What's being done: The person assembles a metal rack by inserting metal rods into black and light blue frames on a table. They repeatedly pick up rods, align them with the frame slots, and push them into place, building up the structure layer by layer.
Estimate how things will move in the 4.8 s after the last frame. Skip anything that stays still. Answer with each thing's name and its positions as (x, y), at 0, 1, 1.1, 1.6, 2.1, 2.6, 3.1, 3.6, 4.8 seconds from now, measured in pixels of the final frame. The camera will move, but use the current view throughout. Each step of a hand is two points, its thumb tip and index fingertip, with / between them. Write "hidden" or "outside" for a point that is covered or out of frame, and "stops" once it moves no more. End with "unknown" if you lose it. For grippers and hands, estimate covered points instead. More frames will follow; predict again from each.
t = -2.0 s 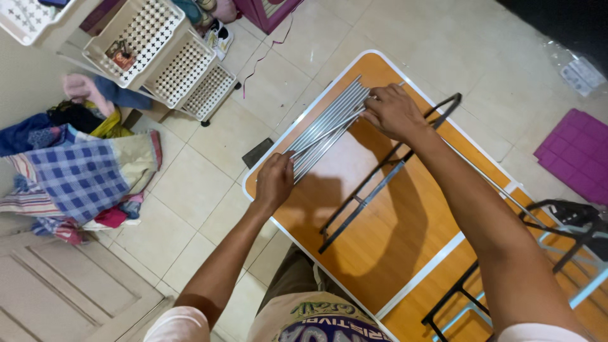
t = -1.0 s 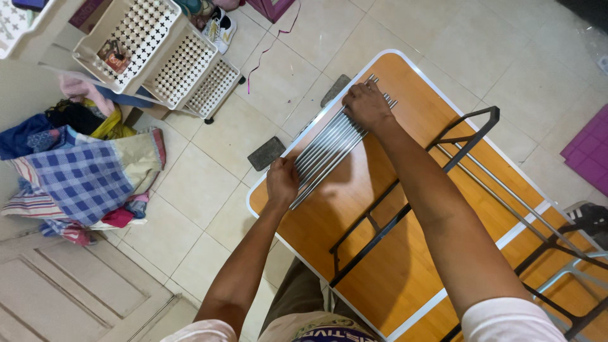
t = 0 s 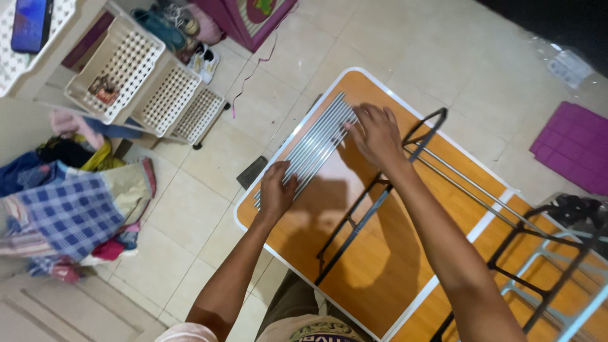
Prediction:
silver metal rod: (480, 189) (480, 189) (480, 189) (480, 189) (480, 189) (474, 173) (471, 170) (481, 178) (500, 196)
black rack side frame: (378, 195) (378, 195) (378, 195) (378, 195) (378, 195) (378, 195) (378, 195) (378, 195) (396, 186)
black rack side frame: (524, 290) (524, 290) (524, 290) (524, 290) (509, 282) (519, 280) (521, 280) (525, 286) (549, 306)
left hand: (293, 175)/(289, 163) (457, 226)/(463, 206) (471, 232)/(476, 212) (519, 242)/(525, 224) (527, 225)/(530, 211) (544, 225)/(540, 223) (542, 230)/(535, 223) (547, 232)/(547, 216) (468, 168)/(460, 146)
right hand: (346, 126)/(354, 109) (547, 286)/(552, 274) (564, 295)/(570, 284) (591, 269)/(582, 260) (581, 224)/(555, 219) (590, 225)/(560, 224) (594, 226)/(564, 226) (594, 235)/(567, 229) (556, 233)/(564, 226)

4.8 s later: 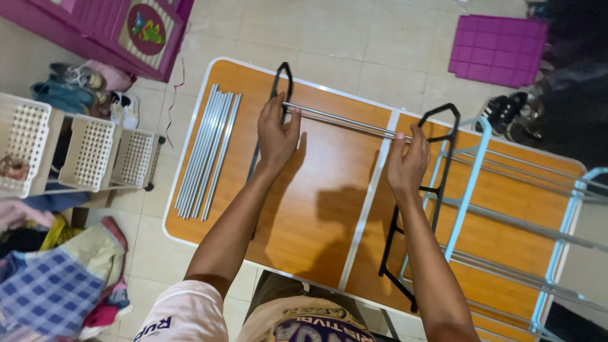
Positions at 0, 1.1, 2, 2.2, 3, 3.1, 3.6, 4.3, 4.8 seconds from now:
silver metal rod: (350, 122) (355, 122) (360, 126) (366, 127) (321, 105) (318, 107) (293, 114) (216, 116) (226, 155)
black rack side frame: (267, 152) (278, 158) (273, 166) (268, 164) (275, 158) stops
left hand: (297, 109)/(283, 92) (277, 95)/(281, 92) (284, 101)/(279, 92) (295, 102)/(289, 85) (247, 71)/(249, 68) (251, 78)/(251, 71) (282, 117)/(270, 109) (185, 155)/(184, 159) (216, 189)/(216, 186)
right hand: (401, 134)/(412, 125) (282, 101)/(289, 105) (304, 106)/(305, 105) (309, 108)/(312, 106) (357, 127)/(364, 125) (361, 130)/(368, 129) (343, 129)/(353, 127) (241, 100)/(247, 92) (243, 119)/(244, 116)

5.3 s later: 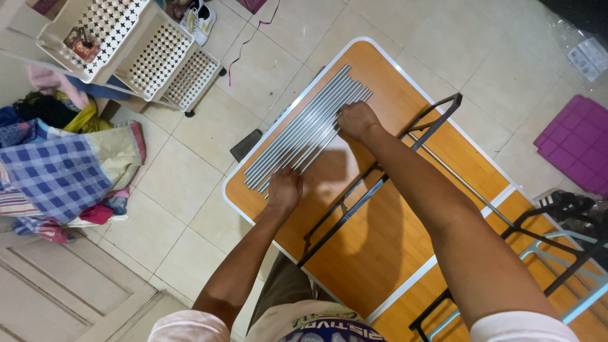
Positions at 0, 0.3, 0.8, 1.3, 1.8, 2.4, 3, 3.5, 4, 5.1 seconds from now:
black rack side frame: (508, 285) (508, 285) (508, 285) (508, 285) (508, 285) (508, 285) (493, 280) (501, 278) (504, 282) (524, 287)
left hand: (300, 176)/(299, 176) (299, 175)/(298, 174) (303, 173)/(300, 168) (326, 167)/(321, 152) (402, 197)/(401, 178) (474, 240)/(475, 220) (494, 241)/(495, 226) (508, 223)/(505, 216) (515, 224)/(515, 221) (521, 225)/(513, 219)
right hand: (349, 124)/(351, 121) (349, 127)/(350, 121) (348, 121)/(352, 116) (383, 131)/(393, 119) (485, 227)/(494, 217) (542, 289)/(544, 280) (573, 239)/(564, 234) (586, 238)/(556, 232) (591, 243)/(565, 236) outside/(582, 241)

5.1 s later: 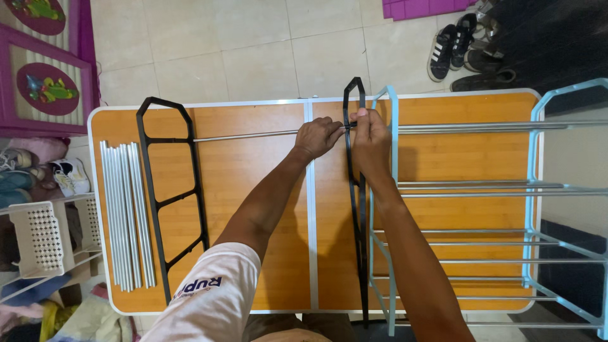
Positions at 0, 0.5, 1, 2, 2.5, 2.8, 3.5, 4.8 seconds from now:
black rack side frame: (358, 195) (360, 195) (359, 194) (354, 191) (329, 181) (319, 197) (319, 218) (306, 237)
left hand: (344, 130)/(339, 129) (345, 131)/(333, 131) (340, 131)/(336, 123) (331, 162)/(345, 170) (293, 157)/(305, 166) (278, 181)/(290, 183) (286, 210)/(288, 211) (252, 222)/(242, 210)
right hand: (362, 111)/(352, 119) (362, 109)/(350, 121) (356, 110)/(353, 122) (370, 105)/(359, 115) (358, 166)/(364, 152) (353, 203)/(353, 189) (345, 220)/(351, 210) (320, 226)/(332, 214)

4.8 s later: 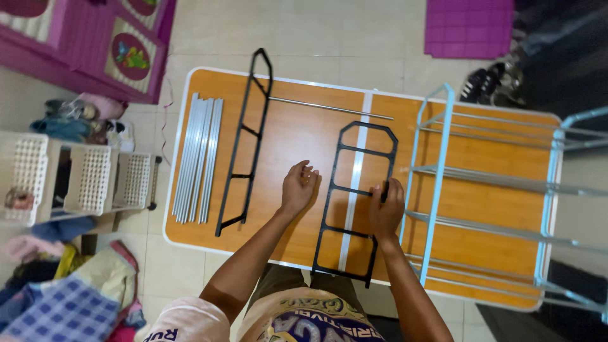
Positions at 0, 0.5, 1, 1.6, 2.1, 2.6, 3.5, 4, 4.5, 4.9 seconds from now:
silver metal rod: (332, 108) (332, 108) (332, 108) (345, 109) (347, 106) (344, 102) (345, 109) (339, 110) (337, 94) (335, 101)
black rack side frame: (245, 144) (245, 144) (264, 142) (266, 144) (263, 151) (261, 153) (260, 154) (257, 156) stops
left hand: (317, 171)/(308, 161) (267, 140)/(256, 128) (262, 103)/(251, 94) (258, 93)/(262, 105) (257, 93)/(262, 106) (255, 96)/(260, 106) (254, 94)/(258, 103) (253, 96)/(256, 101) stops
right hand: (378, 185)/(389, 178) (343, 161)/(354, 149) (314, 136)/(324, 124) (284, 105)/(288, 96) (282, 98)/(285, 97) (272, 99)/(274, 98) (272, 100)/(277, 100) (272, 100)/(276, 98) stops

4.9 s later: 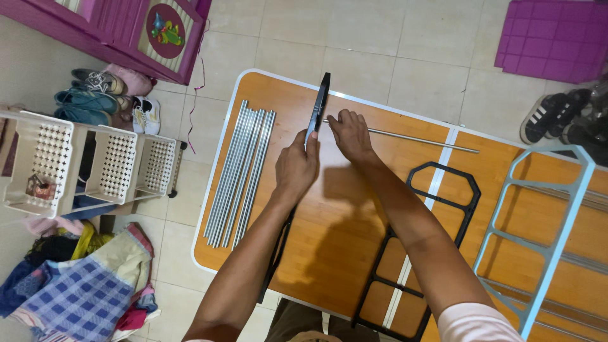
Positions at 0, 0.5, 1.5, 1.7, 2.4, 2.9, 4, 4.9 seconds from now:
silver metal rod: (401, 136) (402, 136) (394, 148) (394, 148) (394, 148) (394, 148) (394, 148) (399, 153)
black rack side frame: (296, 183) (290, 187) (383, 223) (394, 229) (420, 241) (410, 243) (415, 264) (415, 264)
left hand: (315, 133)/(312, 133) (306, 135)/(304, 133) (345, 158)/(363, 155) (355, 174)/(366, 168) (392, 217)/(387, 210) (381, 219)/(377, 209) (354, 162)/(355, 149) (353, 149)/(349, 147)
right hand: (331, 126)/(328, 118) (331, 132)/(337, 115) (424, 219)/(410, 214) (434, 231)/(420, 221) (442, 252)/(443, 245) (434, 253)/(438, 248) (426, 175)/(432, 167) (435, 157)/(437, 154)

